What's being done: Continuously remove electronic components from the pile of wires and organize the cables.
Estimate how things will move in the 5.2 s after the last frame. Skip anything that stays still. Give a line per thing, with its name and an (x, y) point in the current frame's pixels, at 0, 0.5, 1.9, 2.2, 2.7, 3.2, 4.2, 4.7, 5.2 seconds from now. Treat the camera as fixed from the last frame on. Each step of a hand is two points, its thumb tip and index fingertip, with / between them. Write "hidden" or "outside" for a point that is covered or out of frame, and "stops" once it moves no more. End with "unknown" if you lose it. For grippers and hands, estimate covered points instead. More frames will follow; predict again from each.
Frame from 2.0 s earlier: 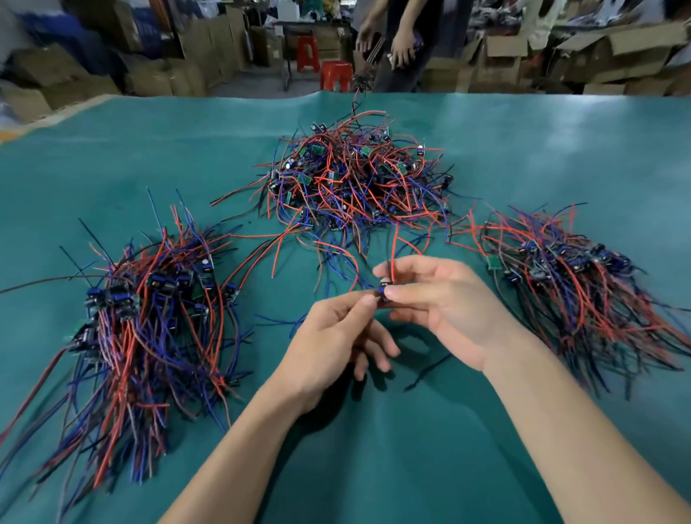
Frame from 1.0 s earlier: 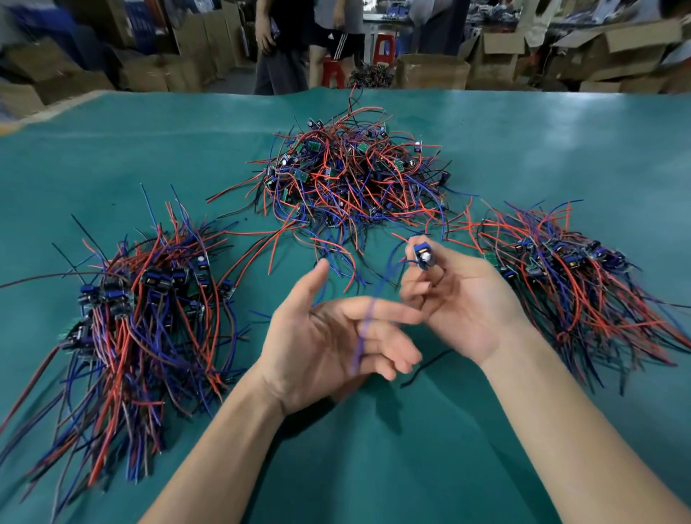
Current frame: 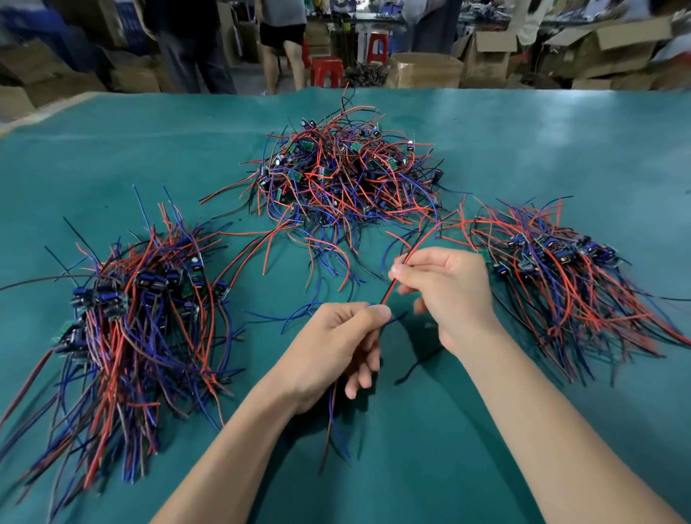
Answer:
small circuit board with wires: (378, 313) (387, 323) (417, 255) (439, 220) (122, 230) hidden hidden hidden hidden
small circuit board with wires: hidden hidden hidden hidden hidden hidden (421, 201) (372, 288) (378, 299)
left hand: (386, 311)/(369, 344) (396, 322)/(374, 361) (387, 317)/(401, 335) (387, 319)/(399, 342) (371, 351)/(377, 325) (375, 324)/(391, 327) (369, 316)/(384, 310) (375, 301)/(382, 303) (383, 304)/(377, 328)
right hand: (392, 269)/(398, 270) (466, 246)/(462, 242) (414, 237)/(422, 250) (441, 202)/(451, 227) (94, 196)/(146, 245) (365, 212)/(362, 202) (411, 211)/(424, 186) (375, 312)/(378, 283) (367, 288)/(369, 293)

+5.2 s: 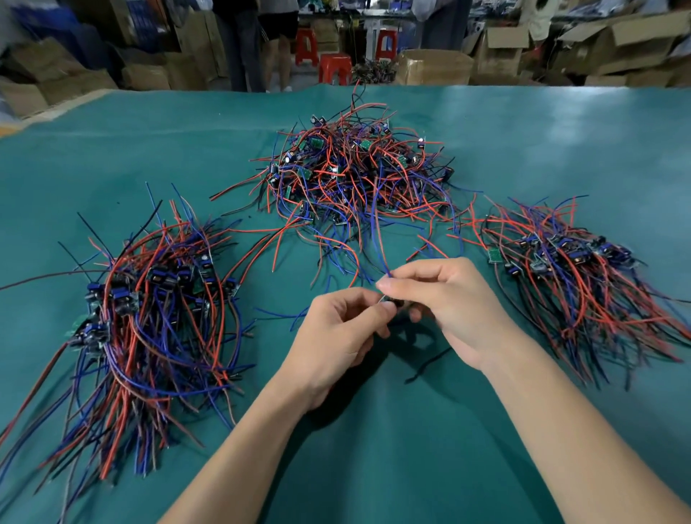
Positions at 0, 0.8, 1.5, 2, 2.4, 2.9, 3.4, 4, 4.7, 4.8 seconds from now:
small circuit board with wires: (389, 297) (405, 313) (383, 276) (501, 221) (603, 183) hidden hidden hidden hidden hidden
small circuit board with wires: hidden hidden hidden hidden hidden hidden hidden (391, 205) (370, 285) (366, 287)
left hand: (394, 303)/(388, 327) (406, 309)/(399, 341) (371, 295)/(393, 301) (390, 315)/(401, 336) (384, 308)/(387, 315) (378, 313)/(388, 315) (380, 316)/(390, 318) (376, 303)/(380, 290) (372, 290)/(360, 269) (376, 293)/(357, 270)
right hand: (377, 287)/(380, 292) (480, 223)/(482, 233) (372, 277)/(373, 283) (509, 202)/(501, 215) (584, 164)/(590, 178) (368, 214)/(373, 214) (353, 217)/(349, 208) (379, 203)/(385, 212) (394, 359)/(397, 362) (388, 324)/(391, 337)

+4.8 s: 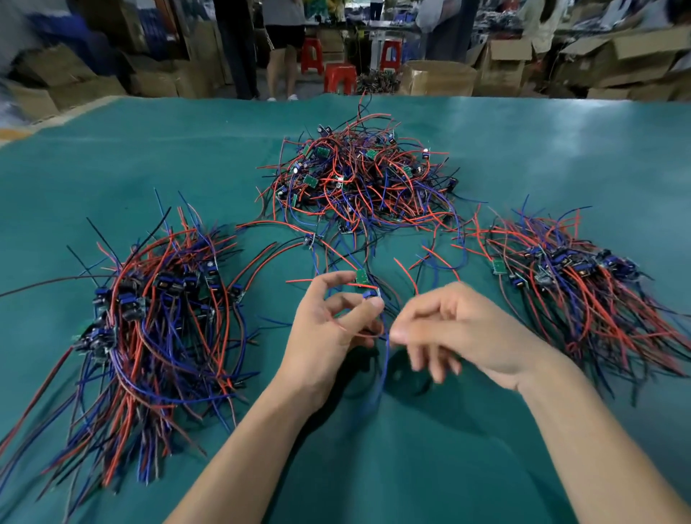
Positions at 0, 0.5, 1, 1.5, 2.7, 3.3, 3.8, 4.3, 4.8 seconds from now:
small circuit board with wires: (371, 296) (420, 278) (398, 303) (395, 314) (432, 266) (586, 252) hidden hidden hidden
small green circuit board with wires: (362, 277) (362, 277) (362, 277) (362, 277) (362, 277) (362, 277) (357, 273) (504, 182) (391, 295)
left hand: (381, 303)/(362, 280) (385, 312)/(361, 280) (402, 299)/(407, 338) (391, 314)/(396, 353) (400, 326)/(412, 340) (382, 335)/(400, 331) (363, 323)/(353, 308) (368, 322)/(363, 311) (383, 302)/(395, 318)
right hand: (393, 334)/(395, 348) (421, 274)/(422, 269) (403, 292)/(387, 295) (470, 246)/(464, 261) (424, 263)/(431, 275) (577, 235)/(635, 256) (343, 280)/(347, 270) (507, 180)/(502, 162) (397, 289)/(380, 287)

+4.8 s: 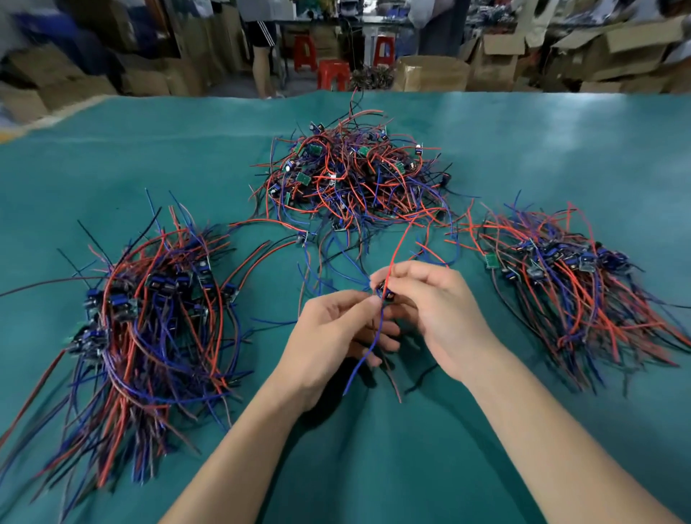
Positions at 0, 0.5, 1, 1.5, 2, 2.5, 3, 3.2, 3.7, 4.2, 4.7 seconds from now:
small green circuit board with wires: (384, 292) (377, 299) (390, 296) (374, 294) (383, 304) (371, 296) (448, 251) (523, 213) hidden hidden hidden
left hand: (376, 299)/(389, 315) (381, 309)/(379, 301) (368, 324)/(379, 309) (378, 294)/(383, 329) (391, 305)/(388, 336) (378, 299)/(393, 320) (396, 317)/(394, 353) (395, 326)/(400, 360) (383, 324)/(393, 337) (375, 326)/(386, 329) (371, 316)/(381, 317)
right hand: (391, 285)/(374, 284) (378, 290)/(368, 290) (395, 281)/(384, 272) (382, 285)/(382, 286) (480, 251)/(480, 256) (365, 285)/(367, 293) (453, 238)/(450, 253) (532, 199)/(532, 208) (545, 216)/(561, 214) (341, 224)/(329, 218) (382, 199)/(376, 187)

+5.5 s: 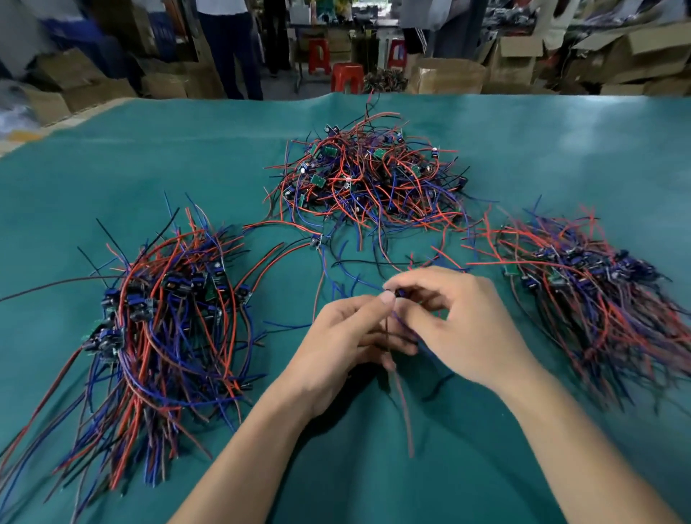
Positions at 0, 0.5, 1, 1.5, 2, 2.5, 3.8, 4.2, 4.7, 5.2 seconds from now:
small circuit board with wires: (397, 294) (384, 291) (388, 303) (405, 314) (393, 293) (403, 289) hidden hidden hidden hidden
small circuit board with wires: (317, 241) (317, 241) (317, 241) (317, 241) (317, 241) (317, 241) (314, 238) (313, 239) (461, 193) (392, 293)
left hand: (394, 290)/(414, 318) (386, 297)/(388, 315) (393, 299)/(401, 342) (410, 317)/(408, 361) (391, 303)/(415, 322) (397, 312)/(412, 342) (391, 328)/(401, 326) (390, 330)/(405, 324) (383, 310)/(392, 300) (393, 296)/(410, 301)
right hand: (399, 304)/(384, 294) (397, 283)/(396, 288) (396, 283)/(399, 284) (471, 248)/(476, 257) (510, 253)/(478, 263) (394, 292)/(400, 306) (321, 244)/(312, 242) (308, 246)/(320, 237) (453, 190)/(452, 189) (389, 294)/(398, 289)

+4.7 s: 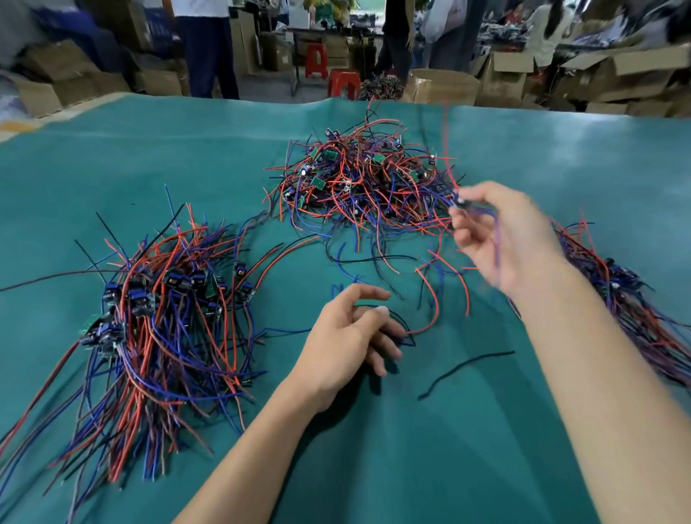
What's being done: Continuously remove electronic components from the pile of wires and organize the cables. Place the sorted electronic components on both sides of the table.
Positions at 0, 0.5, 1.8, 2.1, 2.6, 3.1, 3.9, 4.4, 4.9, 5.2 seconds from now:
small circuit board with wires: (459, 201) (397, 295) (408, 323) (409, 325) (375, 296) (395, 294) (587, 223) hidden hidden hidden
small circuit board with wires: (348, 187) (348, 187) (348, 187) (348, 187) (348, 187) (348, 187) (348, 187) (348, 187) (349, 189) (364, 169)
left hand: (382, 311)/(390, 302) (393, 298)/(409, 303) (401, 313)/(411, 337) (409, 315)/(418, 342) (371, 309)/(386, 301) (389, 312)/(388, 309) (404, 338)/(421, 350) (396, 333)/(412, 332) (394, 330)/(411, 330) (395, 330)/(413, 325)
right hand: (452, 198)/(451, 197) (390, 295)/(398, 291) (460, 258)/(462, 277) (485, 258)/(483, 278) (402, 281)/(399, 304) (385, 303)/(391, 307) (590, 217)/(582, 221) (444, 232)/(451, 234) (348, 221)/(347, 199) (367, 179)/(364, 171)

